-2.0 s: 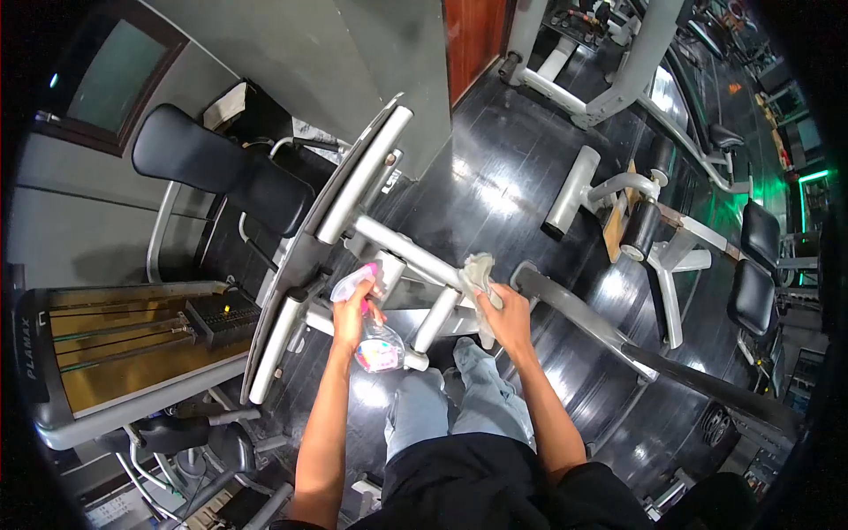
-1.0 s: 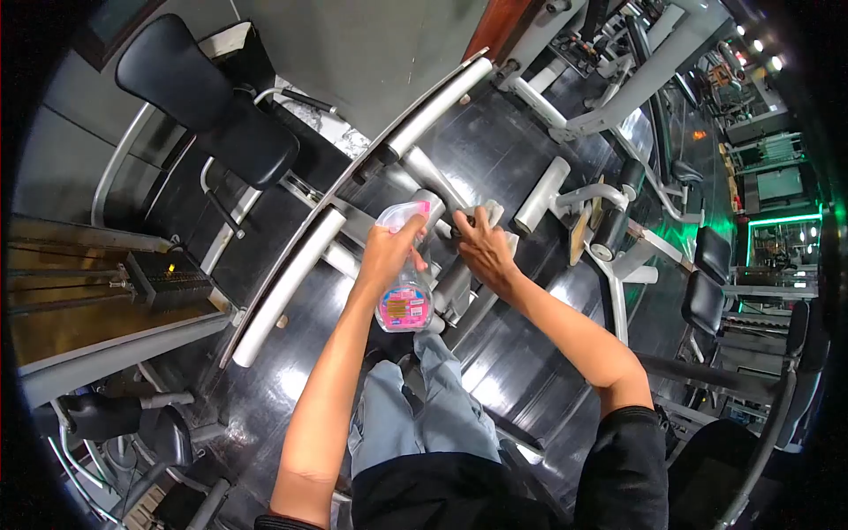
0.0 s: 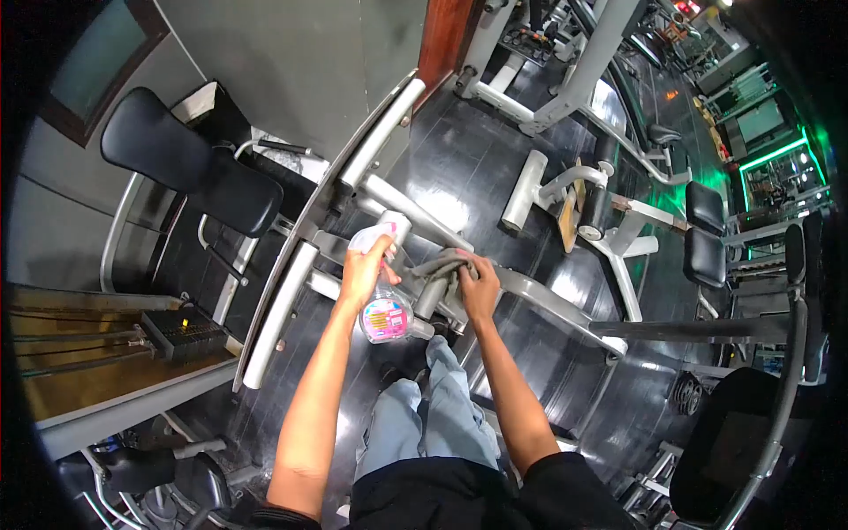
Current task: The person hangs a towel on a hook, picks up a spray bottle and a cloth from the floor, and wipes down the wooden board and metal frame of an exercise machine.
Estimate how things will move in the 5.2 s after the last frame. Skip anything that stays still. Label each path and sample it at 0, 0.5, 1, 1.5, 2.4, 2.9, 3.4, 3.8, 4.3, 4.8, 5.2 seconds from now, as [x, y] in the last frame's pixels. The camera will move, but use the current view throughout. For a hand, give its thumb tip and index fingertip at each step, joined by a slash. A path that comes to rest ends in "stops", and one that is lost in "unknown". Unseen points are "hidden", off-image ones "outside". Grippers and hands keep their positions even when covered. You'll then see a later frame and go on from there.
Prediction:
clear spray bottle with pink nozzle: [384, 294] [368, 362] [345, 372] [346, 376] [352, 376] [360, 366] [361, 351] [363, 346] [342, 390] [365, 393] [380, 382]
grey cleaning cloth: [448, 265] [453, 316] [405, 328] [330, 286] [398, 321] [397, 307] [394, 315] [399, 318] [420, 333] [435, 343] [426, 357]
left hand: [388, 236]/[393, 236] [368, 312]/[370, 317] [328, 321]/[338, 333] [324, 332]/[335, 338] [329, 332]/[340, 327] [354, 319]/[358, 314] [347, 306]/[356, 305] [347, 306]/[354, 308] [324, 354]/[334, 346] [354, 357]/[363, 352] [366, 338]/[380, 338]
right hand: [457, 275]/[456, 257] [464, 316]/[458, 300] [426, 331]/[415, 313] [334, 303]/[319, 282] [408, 329]/[400, 311] [390, 289]/[395, 282] [381, 292]/[381, 279] [402, 328]/[400, 309] [427, 346]/[415, 331] [450, 353]/[449, 336] [436, 363]/[428, 347]

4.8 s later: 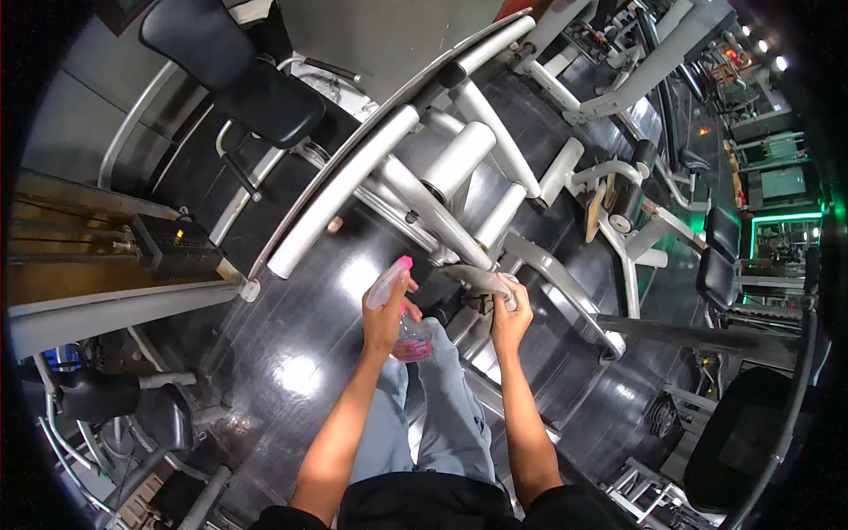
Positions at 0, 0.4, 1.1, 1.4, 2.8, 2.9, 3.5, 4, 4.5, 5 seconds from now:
clear spray bottle with pink nozzle: [404, 322] [422, 312] [378, 353] [379, 351] [381, 347] [386, 346] [394, 349] [412, 336] [400, 336] [404, 339]
grey cleaning cloth: [484, 282] [494, 283] [427, 227] [464, 256] [400, 216] [398, 219] [420, 256] [458, 274] [459, 281] [471, 287]
left hand: [402, 274]/[411, 273] [420, 256]/[431, 261] [368, 304]/[383, 305] [368, 302]/[382, 302] [369, 301]/[384, 300] [376, 303]/[391, 303] [386, 306]/[401, 316] [403, 291]/[416, 299] [395, 290]/[404, 302] [404, 296]/[413, 301]
right hand: [497, 296]/[500, 277] [503, 292]/[501, 272] [443, 246]/[432, 237] [480, 270]/[474, 265] [420, 245]/[412, 228] [408, 239]/[402, 222] [459, 266]/[445, 253] [466, 290]/[486, 266] [475, 285]/[466, 271] [486, 290]/[479, 279]

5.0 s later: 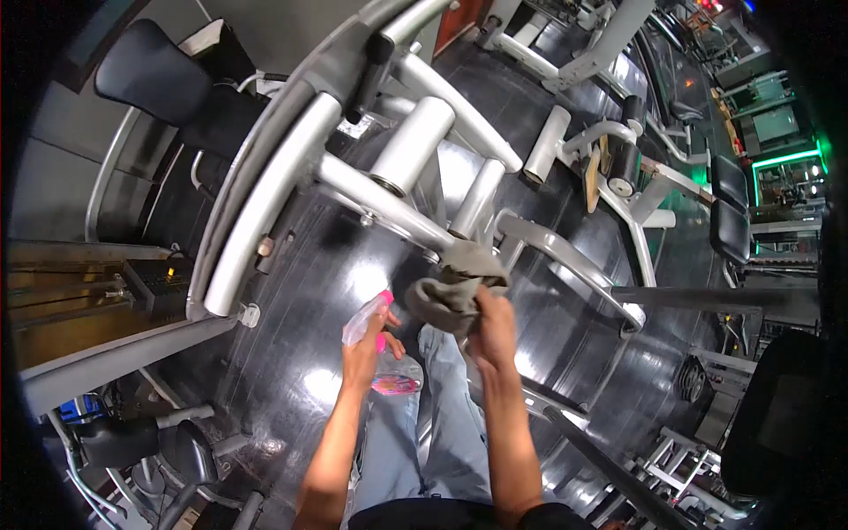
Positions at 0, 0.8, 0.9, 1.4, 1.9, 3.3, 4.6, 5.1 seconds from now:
clear spray bottle with pink nozzle: [388, 355] [440, 280] [445, 278] [447, 255] [446, 255] [444, 254] [465, 249] [467, 246]
grey cleaning cloth: [456, 286] [541, 269] [538, 262] [497, 184] [464, 201] [494, 194] [468, 248] [497, 198]
left hand: [380, 308]/[394, 311] [471, 229]/[461, 249] [475, 218]/[464, 240] [468, 199]/[459, 212] [466, 205]/[460, 212] [439, 206]/[439, 208] [481, 185]/[478, 205] [484, 179]/[480, 200]
right hand: [474, 288]/[464, 275] [575, 263]/[558, 246] [560, 259]/[551, 245] [491, 207]/[499, 185] [461, 227]/[464, 202] [492, 218]/[500, 195] [457, 250]/[445, 245] [503, 188]/[500, 190]

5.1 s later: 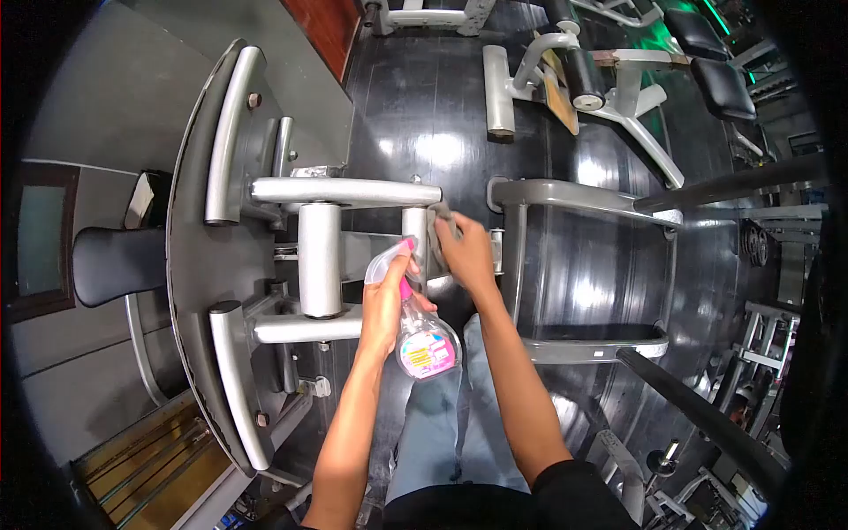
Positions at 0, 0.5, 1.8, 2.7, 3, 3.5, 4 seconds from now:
clear spray bottle with pink nozzle: [417, 321] [417, 318] [437, 321] [429, 320] [430, 325] [431, 324] [458, 323]
grey cleaning cloth: [440, 232] [456, 254] [494, 254] [444, 241] [470, 248] [472, 245] [459, 228]
left hand: [399, 248]/[413, 262] [402, 248]/[413, 264] [440, 273]/[434, 291] [430, 262]/[430, 270] [431, 260]/[431, 268] [430, 258]/[430, 262] [458, 288]/[456, 290]
right hand: [438, 221]/[441, 218] [431, 223]/[433, 220] [496, 254]/[498, 258] [437, 270]/[443, 259] [461, 260]/[463, 255] [469, 250]/[476, 244] [467, 248]/[470, 233]

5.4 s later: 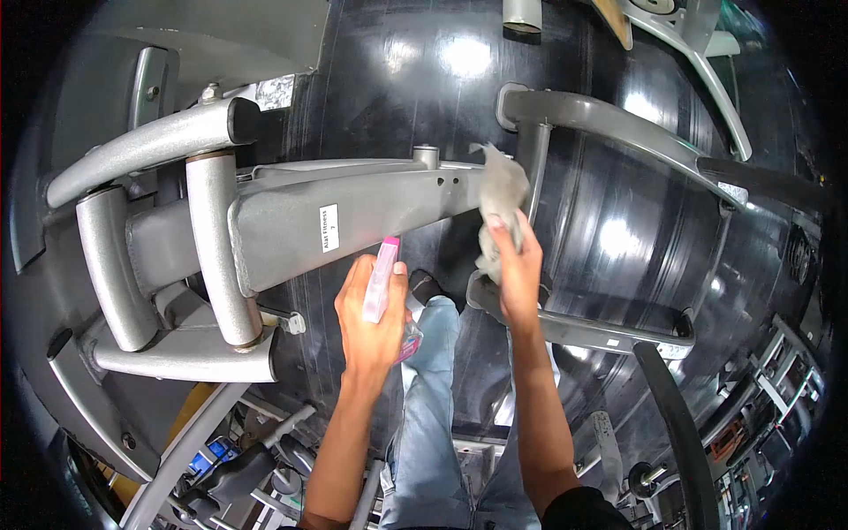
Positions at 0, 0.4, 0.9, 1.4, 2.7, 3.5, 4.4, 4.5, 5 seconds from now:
clear spray bottle with pink nozzle: [395, 307] [377, 308] [403, 288] [434, 267] [453, 237] [454, 234] [454, 235] [454, 237] [422, 289]
grey cleaning cloth: [500, 205] [379, 187] [398, 178] [442, 206] [501, 184] [508, 200] [492, 172] [499, 174] [482, 206]
left hand: [397, 265]/[393, 284] [383, 276]/[387, 286] [412, 263]/[413, 269] [440, 246]/[440, 255] [469, 228]/[464, 226] [468, 224]/[466, 228] [468, 223]/[466, 229] [469, 224]/[465, 230] [422, 270]/[427, 272]
right hand: [495, 222]/[499, 208] [388, 259]/[386, 220] [433, 221]/[435, 190] [462, 214]/[465, 189] [502, 169]/[498, 157] [499, 215]/[504, 208] [499, 185]/[501, 171] [498, 182]/[501, 171] [477, 216]/[485, 197]

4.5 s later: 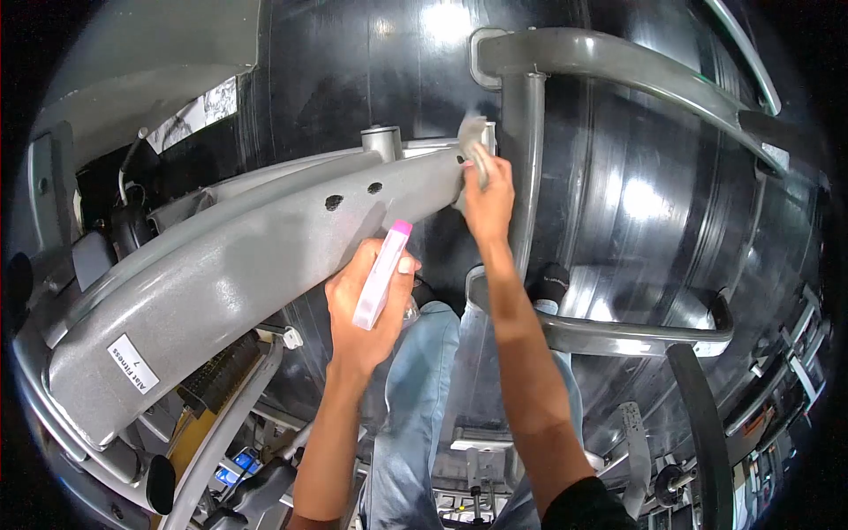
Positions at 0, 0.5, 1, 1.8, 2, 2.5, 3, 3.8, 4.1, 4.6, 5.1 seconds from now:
clear spray bottle with pink nozzle: [386, 282] [333, 380] [305, 505] outside outside outside outside outside stops
grey cleaning cloth: [473, 152] [446, 207] [428, 422] hidden hidden hidden [119, 529] hidden [90, 462] [152, 496] [156, 500]
left hand: [406, 258]/[405, 264] [323, 358]/[341, 350] [292, 493]/[304, 489] unknown
right hand: [472, 164]/[477, 146] [439, 224]/[449, 193] [441, 437]/[459, 367] unknown

